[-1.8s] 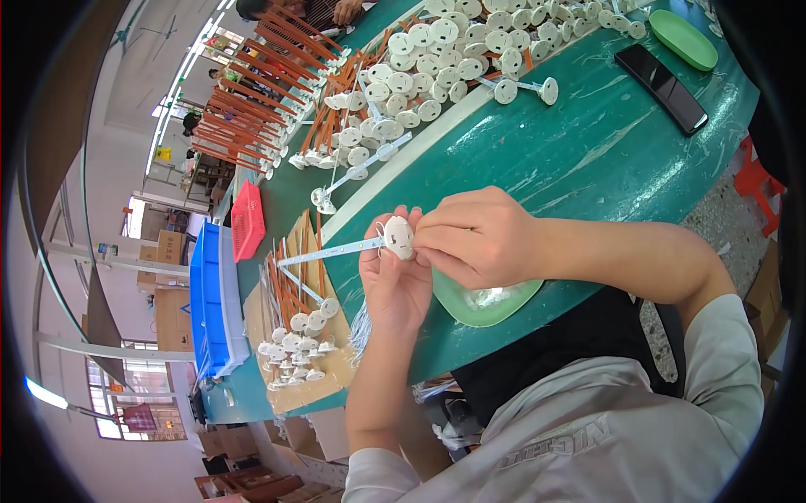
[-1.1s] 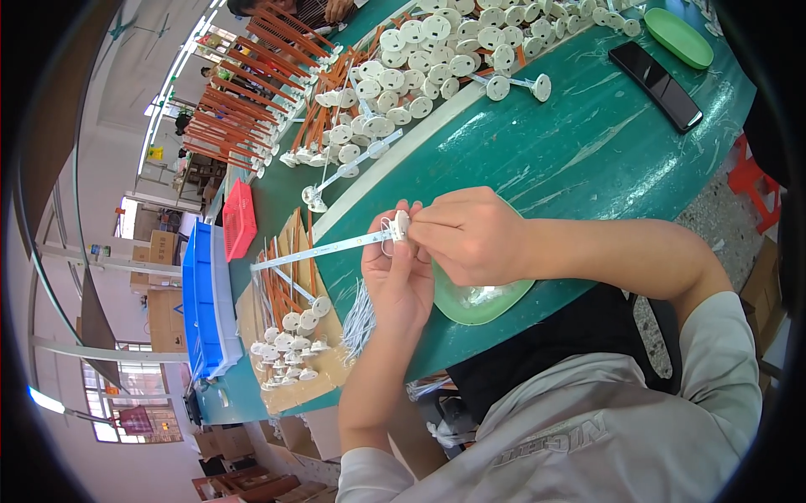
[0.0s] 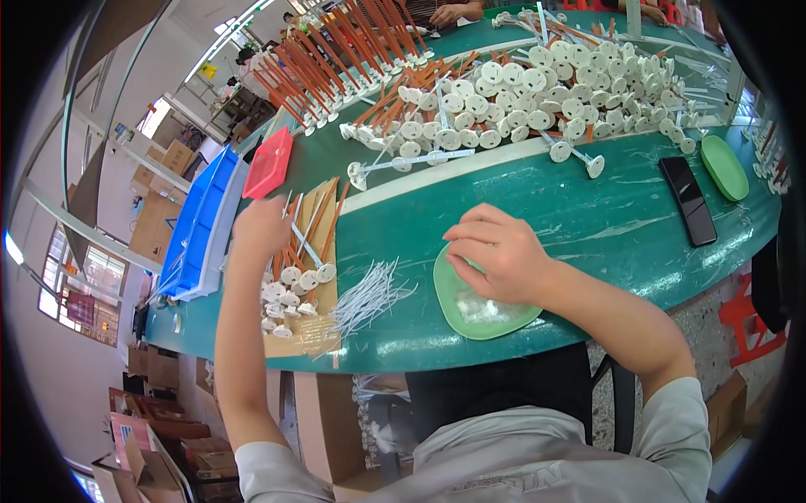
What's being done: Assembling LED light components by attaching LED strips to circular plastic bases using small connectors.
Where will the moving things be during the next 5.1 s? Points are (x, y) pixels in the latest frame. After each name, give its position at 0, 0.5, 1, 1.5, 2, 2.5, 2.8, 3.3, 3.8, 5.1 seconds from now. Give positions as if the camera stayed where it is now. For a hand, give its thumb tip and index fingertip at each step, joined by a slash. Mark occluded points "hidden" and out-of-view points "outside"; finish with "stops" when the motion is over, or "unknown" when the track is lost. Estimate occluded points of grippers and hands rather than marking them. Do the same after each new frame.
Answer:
LED strip with round white base: (411, 160) (414, 176) (420, 89) (493, 134) (463, 174) (471, 167) (450, 162) (436, 158) (425, 171) (411, 219)
left hand: (296, 217)/(289, 206) (347, 175)/(359, 162) (435, 216)/(416, 189) (443, 224)/(452, 208) (447, 231)/(454, 230) (451, 237)/(464, 222) (434, 230)/(455, 208) (434, 232)/(458, 203) (430, 224)/(448, 199) (415, 227)/(421, 191)
right hand: (465, 257)/(464, 250) (464, 258)/(464, 253) (459, 229)/(462, 201) (476, 197)/(476, 194) (464, 228)/(467, 226) (472, 203)/(474, 195) (464, 241)/(464, 231) (472, 233)/(474, 228) (469, 227)/(467, 218) (462, 244)/(460, 237)

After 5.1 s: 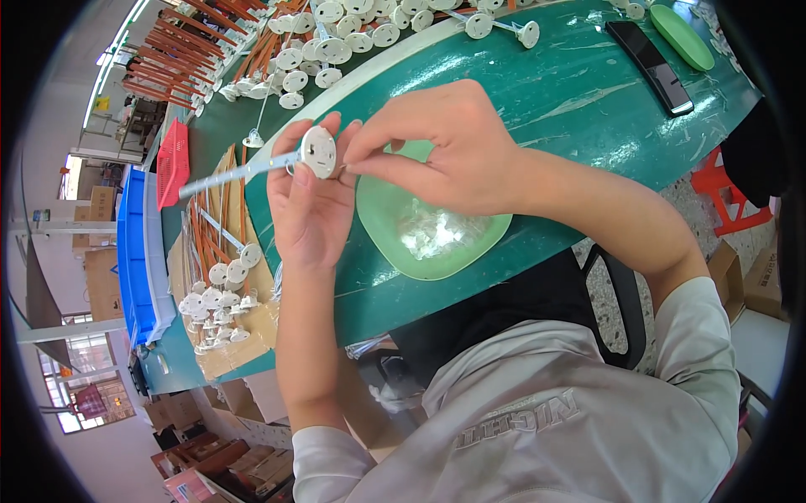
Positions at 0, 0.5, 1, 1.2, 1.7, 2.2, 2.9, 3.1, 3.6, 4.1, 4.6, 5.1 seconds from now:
LED strip with round white base: (256, 169) (265, 204) (249, 197) (257, 198) (274, 191) (155, 181) hidden hidden hidden hidden hidden hidden
LED strip with round white base: (263, 109) (263, 109) (263, 109) (263, 109) (263, 109) (263, 109) (263, 109) (263, 109) (223, 50) (277, 79) (269, 88) (273, 94)
left hand: (303, 170)/(302, 122) (315, 193)/(299, 134) (312, 209)/(303, 143) (317, 230)/(312, 151) (327, 181)/(325, 131) (230, 220)/(209, 184) (182, 237)/(170, 224) (247, 148)/(230, 134) (268, 127)/(249, 128) (373, 145)/(358, 133) (365, 158)/(356, 129) (362, 150)/(361, 115)
right hand: (371, 168)/(362, 161) (367, 179)/(357, 172) (369, 191)/(352, 184) (373, 195)/(362, 189) (371, 167)/(368, 161) (381, 135)/(412, 130) (376, 177)/(389, 170) (386, 189)/(401, 186) (384, 173)/(386, 166) (383, 153)/(368, 137) (392, 146)/(378, 133) (387, 136)/(380, 132)

